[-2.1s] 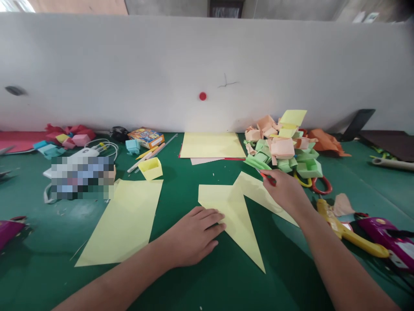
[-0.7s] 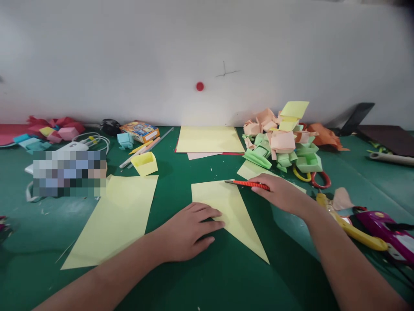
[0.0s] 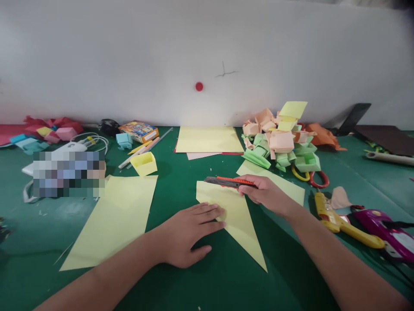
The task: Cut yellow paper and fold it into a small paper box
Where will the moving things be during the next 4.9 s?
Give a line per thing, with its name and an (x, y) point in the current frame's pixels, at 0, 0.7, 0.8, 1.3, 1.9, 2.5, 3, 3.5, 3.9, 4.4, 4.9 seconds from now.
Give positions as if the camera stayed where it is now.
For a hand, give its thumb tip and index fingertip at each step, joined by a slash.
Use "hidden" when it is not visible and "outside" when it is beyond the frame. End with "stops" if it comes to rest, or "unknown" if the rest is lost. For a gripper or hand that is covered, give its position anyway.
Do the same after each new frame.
red and black utility knife: (232, 182) (227, 195) (226, 195) (228, 197) (228, 197) (227, 197) (227, 197) (229, 196) stops
right hand: (239, 187)/(234, 188) (229, 198)/(232, 197) (229, 199)/(232, 197) (232, 200)/(233, 198) (230, 200)/(231, 198) (230, 200)/(231, 197) (230, 200)/(230, 197) (232, 200)/(233, 196) (233, 199)/(233, 197) stops

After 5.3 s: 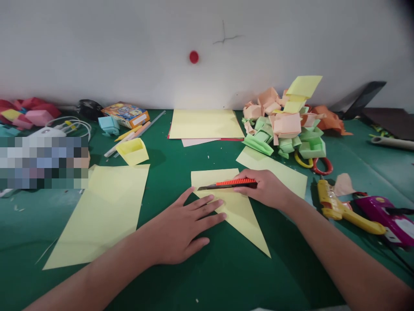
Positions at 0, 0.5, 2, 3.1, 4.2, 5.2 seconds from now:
red and black utility knife: (230, 184) (231, 183) (237, 182) (241, 181) (245, 179) (248, 179)
right hand: (234, 187)/(233, 183) (236, 186)/(236, 184) (242, 186)/(243, 182) (245, 185)/(246, 182) (248, 184)/(248, 180) (253, 184)/(252, 180)

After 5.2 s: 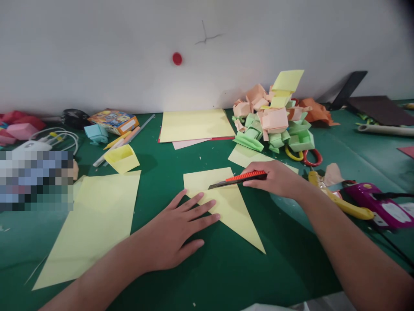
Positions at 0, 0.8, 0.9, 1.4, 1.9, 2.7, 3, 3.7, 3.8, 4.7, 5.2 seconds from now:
left hand: (201, 240)/(222, 218) (202, 223)/(218, 210) (202, 204)/(210, 193) (213, 195)/(209, 171) stops
right hand: (244, 182)/(243, 179) (247, 182)/(245, 179) (247, 183)/(245, 179) (246, 180)/(243, 177) (246, 181)/(243, 178) (245, 181)/(242, 177) (247, 181)/(243, 177) (249, 180)/(246, 177) (249, 180)/(246, 176) (252, 180)/(248, 176) (253, 179)/(250, 175)

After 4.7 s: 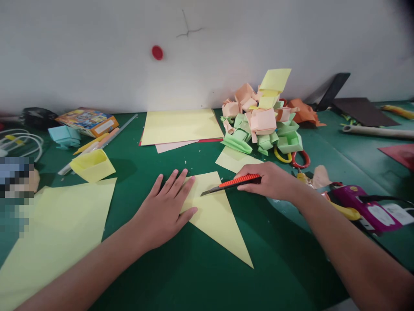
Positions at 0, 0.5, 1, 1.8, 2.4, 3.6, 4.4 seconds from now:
red and black utility knife: (233, 183) (234, 183) (236, 182) (239, 181) (241, 181) (244, 180) (246, 180)
right hand: (239, 188)/(236, 183) (241, 187)/(238, 182) (243, 187)/(240, 182) (246, 185)/(243, 181) (247, 185)/(245, 182) (250, 185)/(248, 180) (253, 184)/(252, 180)

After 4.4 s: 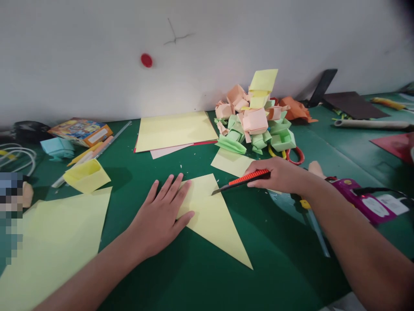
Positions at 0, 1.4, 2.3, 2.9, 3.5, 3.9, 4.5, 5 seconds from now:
red and black utility knife: (242, 181) (248, 178) (256, 168) (249, 168) (246, 176) (255, 200) (244, 181) (244, 181)
diagonally folded yellow paper: (206, 212) (206, 212) (206, 212) (201, 221) (206, 223) (195, 227) stops
left hand: (193, 210)/(190, 182) (193, 210)/(191, 182) (192, 211)/(191, 182) (183, 212)/(189, 192) (195, 234)/(197, 208) (176, 222)/(197, 212) (194, 232)/(190, 195) (194, 233)/(192, 194)
right hand: (249, 184)/(247, 181) (254, 182)/(251, 179) (263, 173)/(258, 169) (262, 170)/(253, 158) (254, 177)/(248, 174) (262, 186)/(254, 192) (226, 223)/(210, 200) (227, 226)/(206, 210)

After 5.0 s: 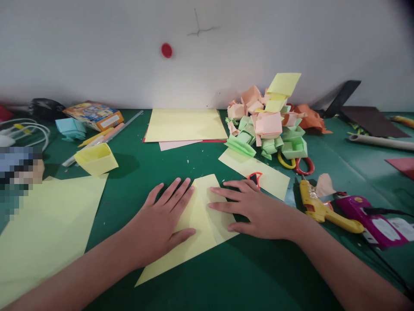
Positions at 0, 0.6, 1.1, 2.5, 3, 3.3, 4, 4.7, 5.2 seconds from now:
diagonally folded yellow paper: (198, 221) (198, 221) (198, 221) (198, 222) (198, 222) (198, 223) (198, 224) (196, 232) (196, 233)
right hand: (229, 226)/(209, 207) (228, 223)/(208, 207) (225, 215)/(208, 202) (218, 213)/(206, 190) (219, 216)/(206, 190) (220, 222)/(206, 191) (223, 228)/(207, 193) (218, 222)/(208, 211) (214, 227)/(206, 192)

